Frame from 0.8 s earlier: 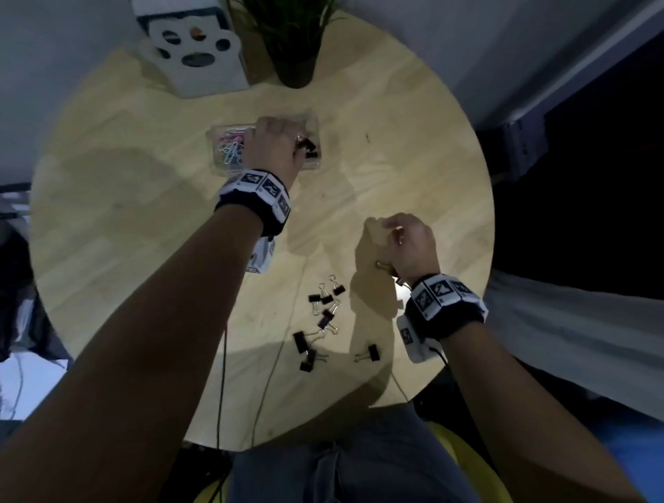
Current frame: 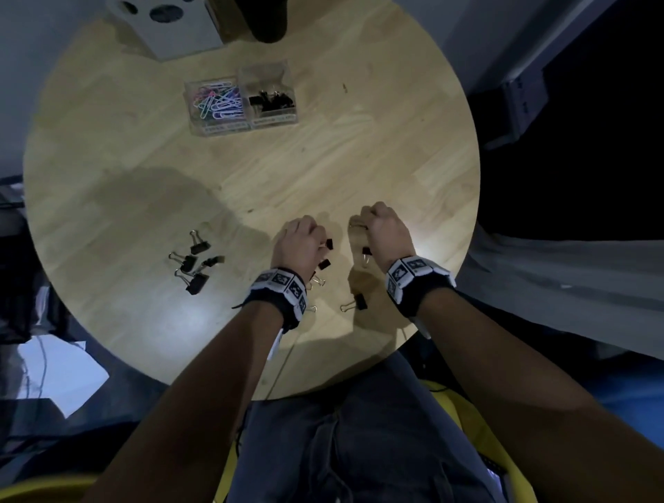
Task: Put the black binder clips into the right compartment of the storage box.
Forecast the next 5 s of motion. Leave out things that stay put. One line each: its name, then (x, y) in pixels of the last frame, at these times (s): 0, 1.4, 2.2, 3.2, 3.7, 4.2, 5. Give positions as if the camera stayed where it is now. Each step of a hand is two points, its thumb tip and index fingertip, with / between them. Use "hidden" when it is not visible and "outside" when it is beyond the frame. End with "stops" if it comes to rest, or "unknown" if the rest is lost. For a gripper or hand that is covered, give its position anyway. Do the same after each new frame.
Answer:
black binder clip: (360, 301) (360, 301) (360, 301) (360, 301) (361, 294) (279, 88) hidden
small black binder clip: (329, 244) (319, 255) hidden hidden hidden hidden hidden
left hand: (326, 244)/(320, 236) (326, 249)/(316, 245) (269, 109)/(269, 97) (293, 261)/(290, 246) (320, 285)/(313, 269) (287, 252)/(290, 250) (256, 137)/(268, 126)
right hand: (378, 231)/(363, 214) (277, 95)/(295, 82) (361, 192)/(351, 190) (376, 284)/(374, 274) (351, 302)/(361, 287) (272, 92)/(281, 79) (328, 195)/(318, 193)

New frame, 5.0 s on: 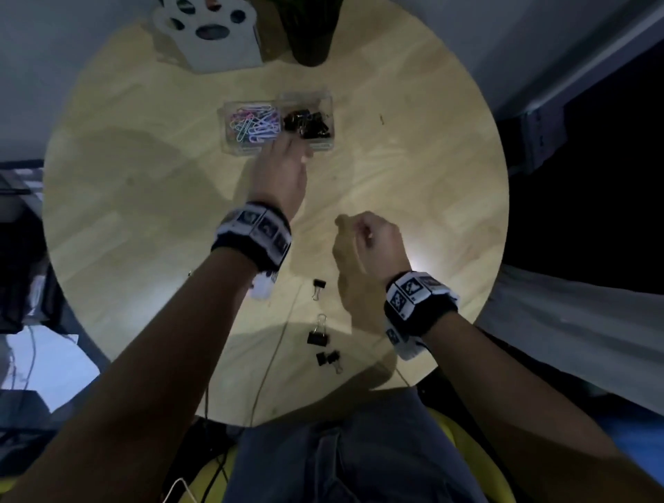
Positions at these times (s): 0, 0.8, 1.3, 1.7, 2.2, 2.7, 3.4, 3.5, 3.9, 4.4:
large black binder clip: (215, 307) (215, 307) (214, 306) (215, 304) (233, 287) hidden hidden hidden hidden hidden
black binder clip: (220, 268) (220, 268) (220, 268) (220, 268) (220, 268) (220, 268) (220, 268) (220, 268) (252, 258) (244, 295)
black binder clip: (207, 284) (207, 284) (207, 284) (207, 284) hidden hidden (207, 285) (207, 284) (206, 297) (222, 302)
small black binder clip: (233, 286) (233, 286) (233, 286) (233, 286) (233, 286) (233, 286) (233, 286) (233, 286) (215, 288) hidden
small black binder clip: (333, 357) (333, 357) (327, 326) (322, 302) hidden hidden hidden hidden hidden hidden
left hand: (294, 168)/(306, 156) (315, 339)/(307, 323) (215, 313)/(195, 307) (223, 308)/(205, 302) (239, 289)/(227, 277) (314, 120)/(305, 101) (222, 290)/(189, 276) (232, 291)/(201, 276) (214, 297)/(205, 290) (232, 307)/(222, 300)
right hand: (360, 230)/(349, 227) (354, 317)/(347, 306) (329, 364)/(308, 342) (319, 299)/(317, 285) (306, 113)/(300, 98) (367, 213)/(357, 200) (245, 239)/(228, 230) (229, 252)/(207, 240) (256, 261)/(249, 243) (231, 301)/(236, 289)

